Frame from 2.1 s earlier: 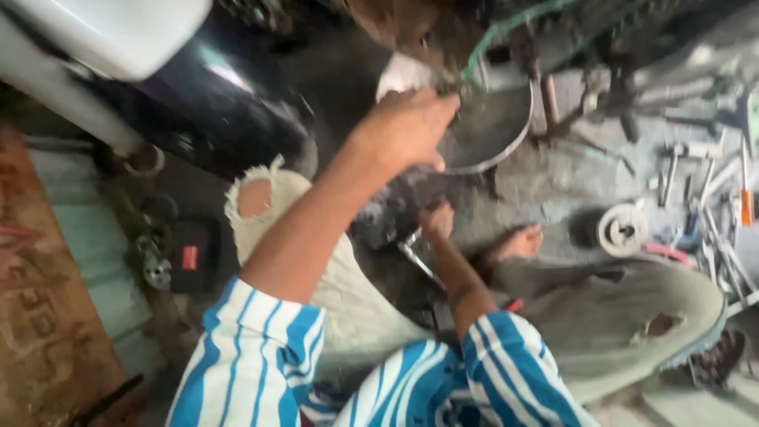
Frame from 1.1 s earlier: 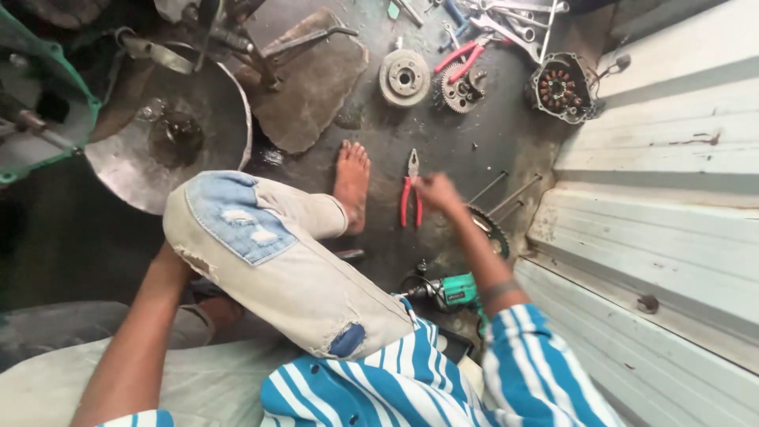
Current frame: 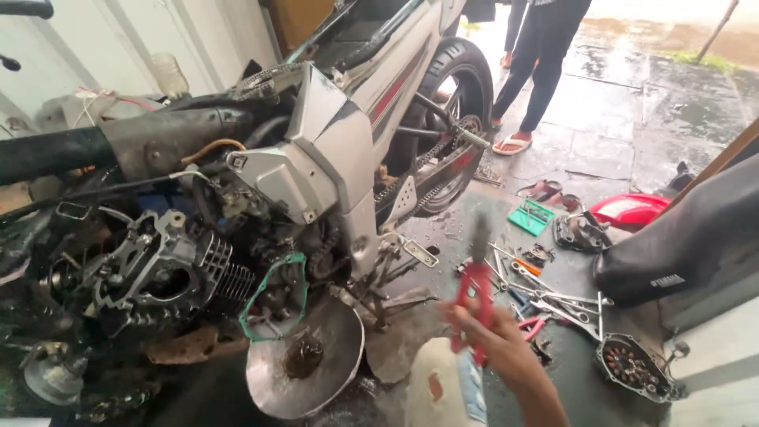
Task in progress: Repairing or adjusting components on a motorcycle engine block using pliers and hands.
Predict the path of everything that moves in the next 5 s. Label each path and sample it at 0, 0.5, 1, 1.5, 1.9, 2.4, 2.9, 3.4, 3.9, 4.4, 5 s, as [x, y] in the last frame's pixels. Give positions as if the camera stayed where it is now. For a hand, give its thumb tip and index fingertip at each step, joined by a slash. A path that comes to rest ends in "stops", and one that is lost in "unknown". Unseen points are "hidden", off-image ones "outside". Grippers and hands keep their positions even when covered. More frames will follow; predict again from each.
red-handled combination pliers: [477, 282] [324, 323] [334, 325] [344, 327] [381, 273] [328, 310] [323, 308] [301, 339] [245, 326] [215, 325] [205, 314]
grey cloth rag: outside outside [281, 344] [264, 324] [326, 339] [323, 360] [294, 390] outside outside stops
left hand: [351, 424]/[339, 404] outside/[237, 426] [329, 344]/[305, 326] [205, 289]/[224, 271] [340, 370]/[339, 347] [301, 317]/[303, 312] [289, 317]/[311, 312] [309, 331]/[317, 340] [247, 311]/[252, 329] [214, 309]/[225, 330] [185, 309]/[208, 283]
right hand: [461, 310]/[444, 308] [334, 389]/[318, 385] [336, 395]/[326, 382] [358, 375]/[346, 375] [370, 315]/[359, 303] [354, 347]/[345, 330] [338, 330]/[345, 350] [315, 364]/[318, 377] [274, 334]/[271, 315] [248, 330]/[241, 299] [241, 296]/[236, 276]

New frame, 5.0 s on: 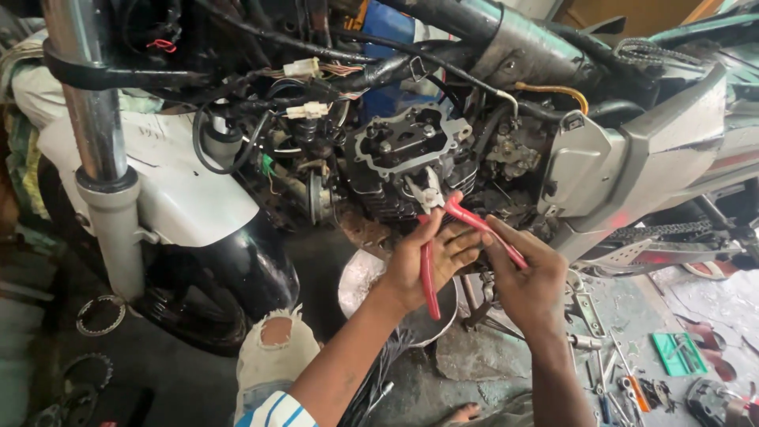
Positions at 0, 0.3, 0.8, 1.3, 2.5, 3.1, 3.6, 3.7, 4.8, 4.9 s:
red-handled combination pliers: [441, 225] [447, 232] [439, 228] [438, 225] [445, 234] [450, 237] [458, 229] stops
left hand: [434, 209]/[457, 200] [433, 216]/[466, 213] [427, 205]/[459, 204] [429, 203]/[457, 202] [433, 205]/[458, 210] [435, 205]/[465, 214] [440, 206]/[472, 217] [440, 206]/[471, 216] [465, 215]/[461, 219] [462, 212]/[456, 222]
right hand: [487, 238]/[493, 217] [489, 247]/[492, 225] [480, 239]/[485, 215] [477, 230]/[482, 211] [484, 242]/[488, 225] [460, 275]/[524, 248] [447, 276]/[553, 277] [447, 275]/[555, 273] [447, 271]/[532, 278] [446, 272]/[532, 278]

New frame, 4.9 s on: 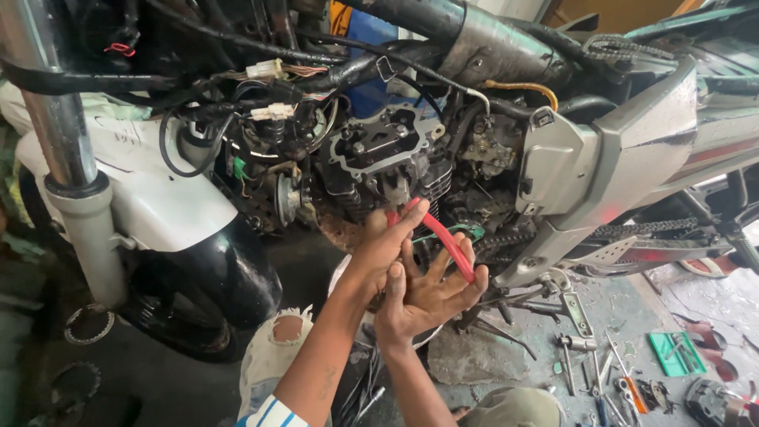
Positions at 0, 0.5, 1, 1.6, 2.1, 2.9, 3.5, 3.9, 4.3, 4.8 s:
left hand: [422, 206]/[418, 216] [421, 203]/[410, 217] [419, 200]/[411, 214] [390, 207]/[427, 190] [416, 218]/[423, 206] [412, 196]/[427, 208] [411, 197]/[432, 194] [412, 196]/[435, 189] [410, 208]/[433, 201] [420, 206]/[430, 203]
right hand: [400, 265]/[485, 268] [399, 265]/[486, 265] [400, 263]/[488, 261] [406, 250]/[483, 250] [401, 257]/[475, 254] [419, 248]/[488, 245] [421, 247]/[499, 242] [427, 248]/[503, 239] [421, 251]/[491, 245] [412, 251]/[487, 248]

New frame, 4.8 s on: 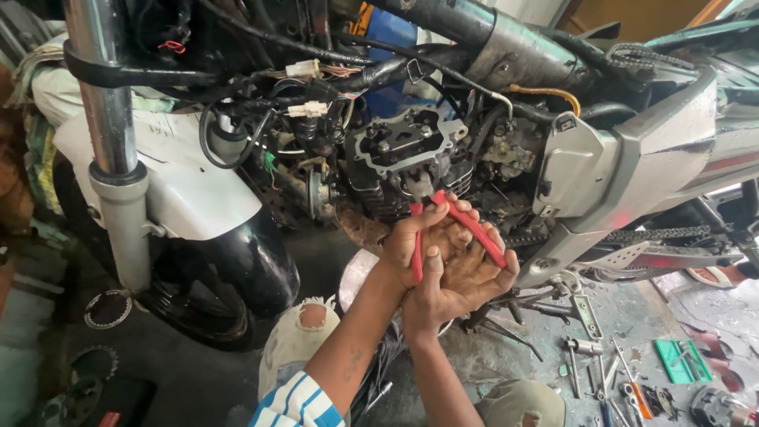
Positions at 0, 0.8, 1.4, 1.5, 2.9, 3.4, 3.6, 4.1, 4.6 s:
left hand: [441, 205]/[451, 202] [433, 200]/[446, 196] [431, 199]/[443, 197] [430, 199]/[444, 198] [436, 200]/[446, 201] [438, 198]/[448, 204] [439, 199]/[449, 204] [409, 191]/[449, 192] [428, 205]/[454, 201]

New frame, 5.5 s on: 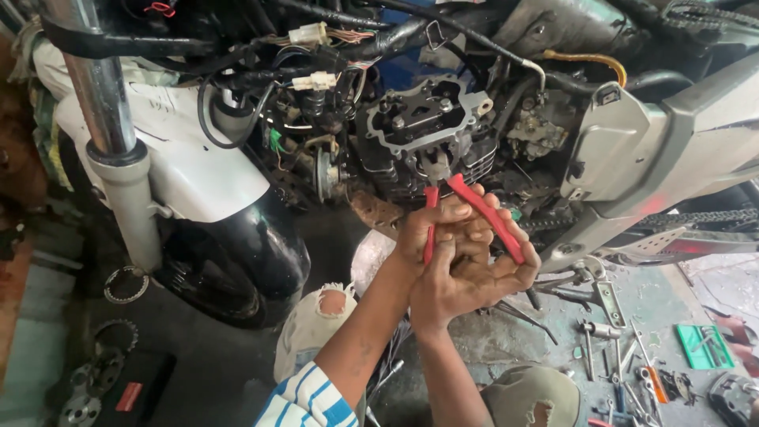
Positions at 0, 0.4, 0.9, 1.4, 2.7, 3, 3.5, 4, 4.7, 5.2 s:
red-handled combination pliers: [451, 199] [445, 192] [445, 191] [447, 189] [448, 193] [448, 193] [453, 199] [450, 215] [471, 235] [465, 220]
left hand: [462, 210]/[478, 194] [451, 207]/[468, 184] [442, 188]/[477, 177] [428, 202]/[484, 172] [450, 216]/[476, 189] [445, 222]/[475, 188] [438, 199]/[460, 191] [444, 194]/[466, 193] [462, 231]/[455, 204] [451, 211]/[441, 186]
right hand: [447, 220]/[516, 230] [448, 232]/[510, 231] [439, 225]/[539, 226] [433, 214]/[548, 221] [441, 231]/[516, 220] [442, 231]/[510, 222] [435, 236]/[502, 225] [509, 242]/[505, 234] [454, 283]/[470, 223] [471, 243]/[452, 232]

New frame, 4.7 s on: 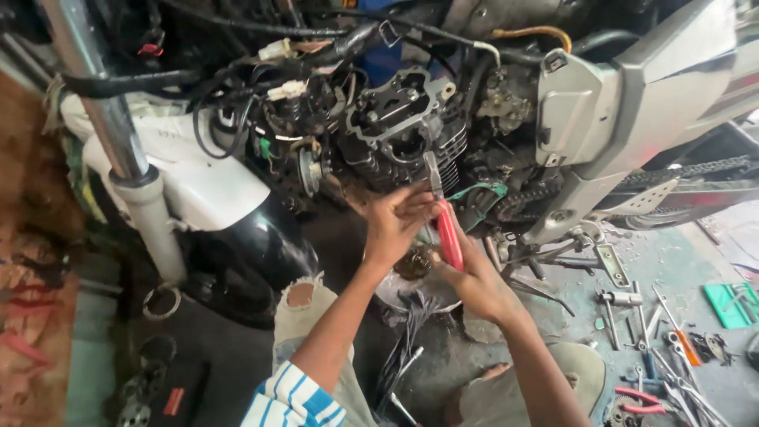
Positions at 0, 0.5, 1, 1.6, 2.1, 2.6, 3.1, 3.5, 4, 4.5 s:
red-handled combination pliers: [444, 213] [439, 201] [434, 196] [430, 195] [431, 194] [411, 202] [422, 204] [415, 207] [407, 199] [406, 195]
left hand: [437, 211]/[431, 187] [427, 194]/[418, 173] [426, 189]/[413, 171] [425, 182]/[438, 194] [422, 179]/[443, 183] [423, 181]/[423, 203] [416, 181]/[434, 185] [411, 181]/[430, 185] [403, 177]/[419, 184] [422, 199]/[423, 187]
right hand: [431, 260]/[443, 202] [440, 219]/[428, 213] [436, 212]/[432, 222] [434, 214]/[434, 218] [430, 201]/[423, 217] [431, 211]/[402, 207] [441, 195]/[421, 212] [405, 265]/[452, 200] [427, 268]/[450, 191] [421, 264]/[448, 194]

